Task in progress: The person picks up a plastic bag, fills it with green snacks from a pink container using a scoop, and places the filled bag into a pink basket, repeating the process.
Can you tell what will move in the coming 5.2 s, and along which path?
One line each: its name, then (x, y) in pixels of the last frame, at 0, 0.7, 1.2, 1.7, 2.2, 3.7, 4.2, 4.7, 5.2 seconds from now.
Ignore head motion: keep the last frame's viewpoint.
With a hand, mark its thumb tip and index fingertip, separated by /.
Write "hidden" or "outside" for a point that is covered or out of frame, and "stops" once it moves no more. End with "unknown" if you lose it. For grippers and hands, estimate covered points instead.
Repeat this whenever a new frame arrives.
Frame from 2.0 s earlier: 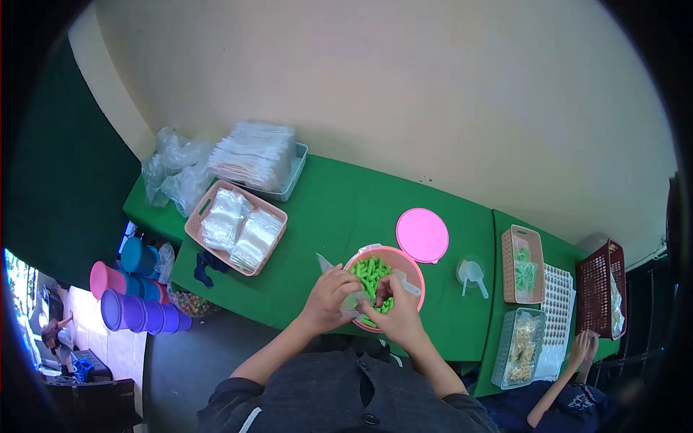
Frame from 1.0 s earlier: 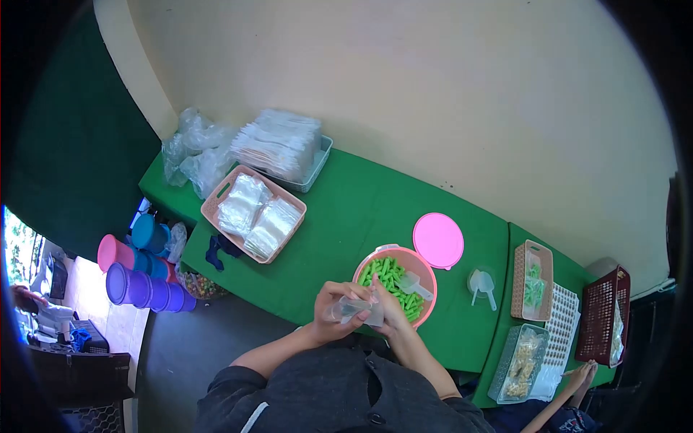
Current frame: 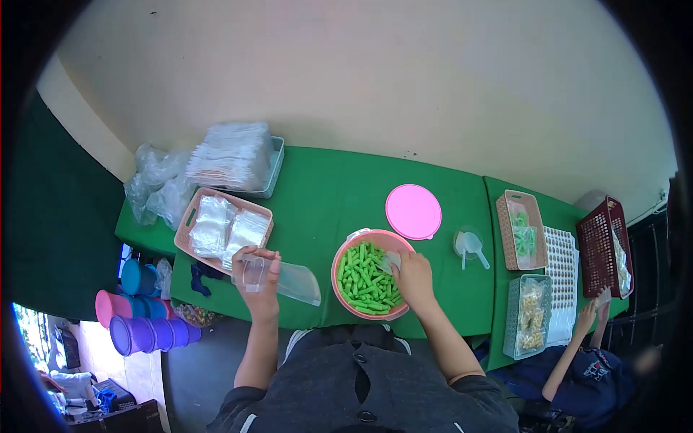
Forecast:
clear plastic zip bag: (281, 279) (324, 287) (325, 287) (325, 286) (324, 286) (333, 268) (362, 270) (365, 273) (352, 264)
translucent plastic scoop: (393, 262) (377, 246) (375, 247) (379, 247) (378, 259) (395, 267) (409, 267) (413, 271) (417, 254)
left hand: (278, 266)/(254, 248) (345, 282)/(326, 264) (345, 282)/(329, 266) (343, 282)/(329, 265) (344, 282)/(329, 266) (359, 280)/(366, 249) (377, 285)/(381, 249) (377, 286)/(379, 251) (363, 267)/(355, 240)
right hand: (388, 268)/(396, 248) (397, 251)/(385, 236) (393, 254)/(383, 239) (394, 257)/(388, 242) (387, 262)/(385, 251) (409, 271)/(406, 257) (421, 275)/(421, 248) (420, 278)/(424, 259) (431, 245)/(427, 240)

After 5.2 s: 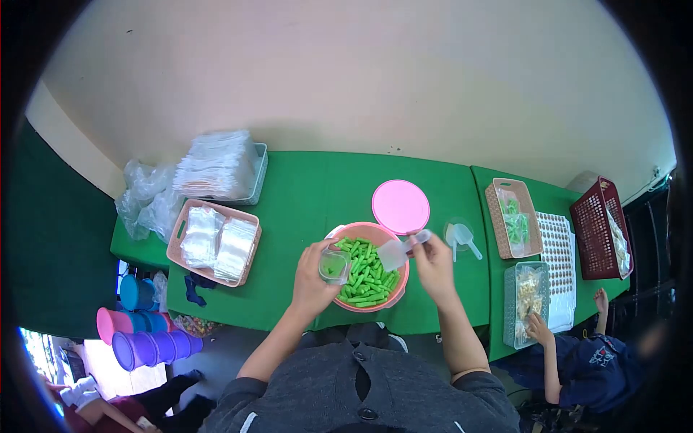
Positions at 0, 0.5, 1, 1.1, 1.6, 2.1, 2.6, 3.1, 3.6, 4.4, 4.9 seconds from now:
clear plastic zip bag: (334, 265) (323, 264) (319, 264) (318, 264) (317, 264) (318, 265) (320, 265) (344, 272) (351, 274) (367, 273) (339, 264)
translucent plastic scoop: (400, 251) (379, 268) (365, 275) (364, 275) (369, 270) (375, 268) (380, 262) (390, 262) (392, 272) (438, 279) (394, 265)
left hand: (346, 268)/(335, 242) (336, 264)/(323, 241) (333, 265)/(319, 242) (332, 266)/(319, 243) (331, 265)/(318, 243) (335, 268)/(321, 244) (334, 267)/(322, 243) (357, 285)/(354, 250) (360, 289)/(359, 253) (375, 286)/(373, 251) (353, 270)/(343, 241)
right hand: (413, 240)/(410, 235) (392, 256)/(389, 254) (380, 262)/(374, 261) (380, 262)/(374, 261) (386, 258)/(379, 259) (399, 254)/(390, 253) (411, 249)/(400, 248) (419, 258)/(413, 248) (411, 279)/(411, 264) (456, 287)/(457, 272) (407, 259)/(406, 258)

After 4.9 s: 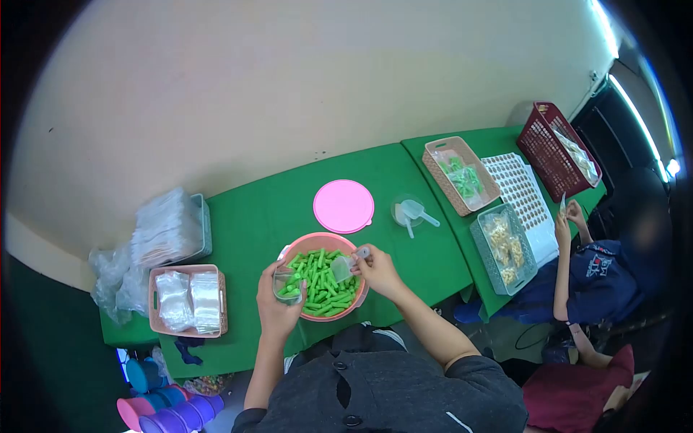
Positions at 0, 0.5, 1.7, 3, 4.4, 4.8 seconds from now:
clear plastic zip bag: (287, 285) (257, 301) (275, 298) (312, 317) (444, 189) (444, 189)
clear plastic zip bag: hidden hidden hidden hidden (203, 299) (188, 316)
translucent plastic scoop: (346, 265) (341, 265) (353, 256) (332, 268) stops
left hand: (303, 285)/(282, 262) (257, 300)/(236, 264) (307, 303)/(272, 271) (302, 296)/(304, 294) (196, 311)/(190, 312) (180, 325)/(178, 327)
right hand: (356, 256)/(355, 254) (353, 254)/(351, 253) (380, 256)/(375, 246) (317, 295)/(314, 294) (364, 210)/(361, 206) (318, 232)/(310, 228)

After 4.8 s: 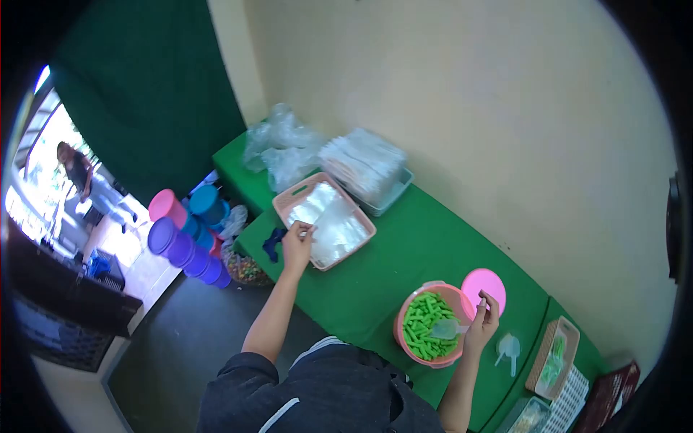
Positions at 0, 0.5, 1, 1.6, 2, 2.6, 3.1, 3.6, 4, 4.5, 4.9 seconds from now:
clear plastic zip bag: (328, 236) (388, 303) (415, 331) (413, 338) (412, 322) (410, 319) (420, 306) (408, 320) (400, 331) (402, 320) (407, 333)
left hand: (314, 232)/(311, 231) (381, 291)/(374, 275) (406, 316)/(392, 310) (411, 327)/(411, 321) (406, 301)/(409, 301) (409, 311)/(409, 294) (411, 330)/(422, 309) (409, 346)/(424, 327) (405, 352)/(417, 320) (404, 341)/(421, 327) (411, 341)/(419, 325)
right hand: (482, 301)/(480, 293) (402, 311)/(400, 307) (445, 329)/(447, 318) (429, 331)/(435, 321) (430, 332)/(439, 321) (437, 325)/(436, 321) (422, 332)/(423, 329) (410, 340)/(419, 345) (413, 331)/(412, 338) (408, 338)/(418, 343) (415, 343)/(427, 337)

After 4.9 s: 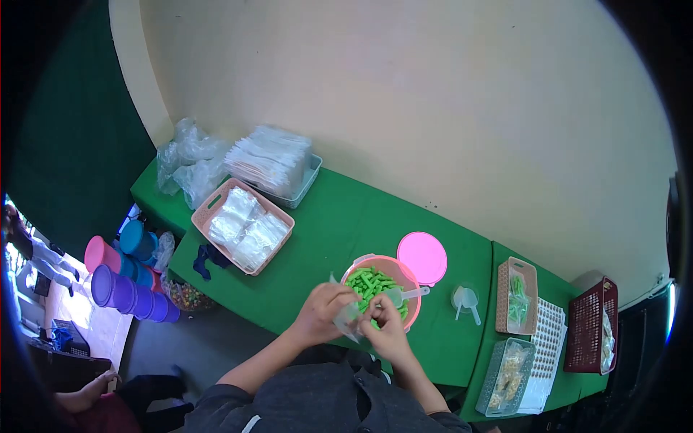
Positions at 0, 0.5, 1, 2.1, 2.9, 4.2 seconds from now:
clear plastic zip bag: (346, 314) (330, 322) (329, 337) (327, 299) (330, 302) (333, 300)
translucent plastic scoop: (401, 296) (401, 296) (401, 296) (386, 274) (392, 288) (402, 295)
left hand: (353, 321)/(354, 302) (359, 334)/(346, 299) (354, 349)/(347, 323) (341, 313)/(333, 287) (349, 316)/(343, 288) (349, 316)/(340, 277)
right hand: (357, 321)/(367, 313) (361, 299)/(348, 296) (355, 305)/(346, 311) (399, 282)/(398, 280) (400, 294)/(400, 293) (407, 295)/(406, 300)

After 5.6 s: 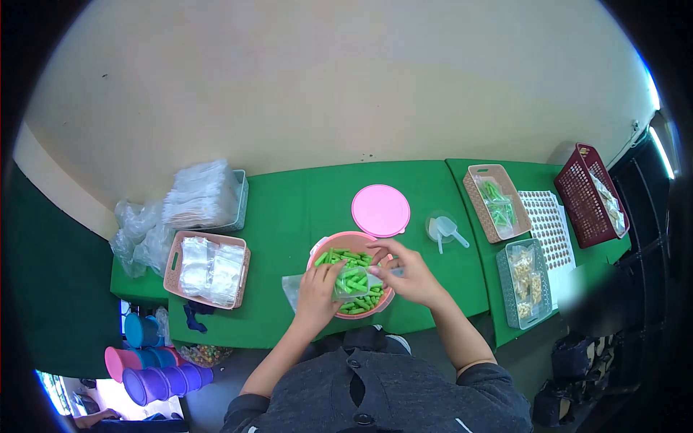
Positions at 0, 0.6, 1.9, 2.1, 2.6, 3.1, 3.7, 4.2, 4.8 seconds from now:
clear plastic zip bag: (309, 288) (310, 284) (285, 292) (284, 291) (283, 292) (315, 290) (288, 298) (286, 306) (330, 299)
translucent plastic scoop: (357, 278) (362, 272) (367, 278) (358, 284) (358, 274) (365, 268) (376, 264) (363, 271) (365, 271)
left hand: (341, 298)/(343, 263) (344, 293)/(335, 255) (305, 291)/(271, 256) (304, 291)/(271, 256) (302, 287)/(271, 256) (333, 303)/(317, 265) (315, 304)/(276, 264) (269, 296)/(277, 262) (322, 291)/(321, 286)
right hand: (373, 269)/(371, 257) (389, 258)/(380, 252) (379, 262)/(377, 265) (371, 266)/(368, 269) (386, 257)/(378, 261) (401, 250)/(391, 252) (401, 256)/(396, 255) (381, 261)/(384, 246) (338, 290)/(342, 287)

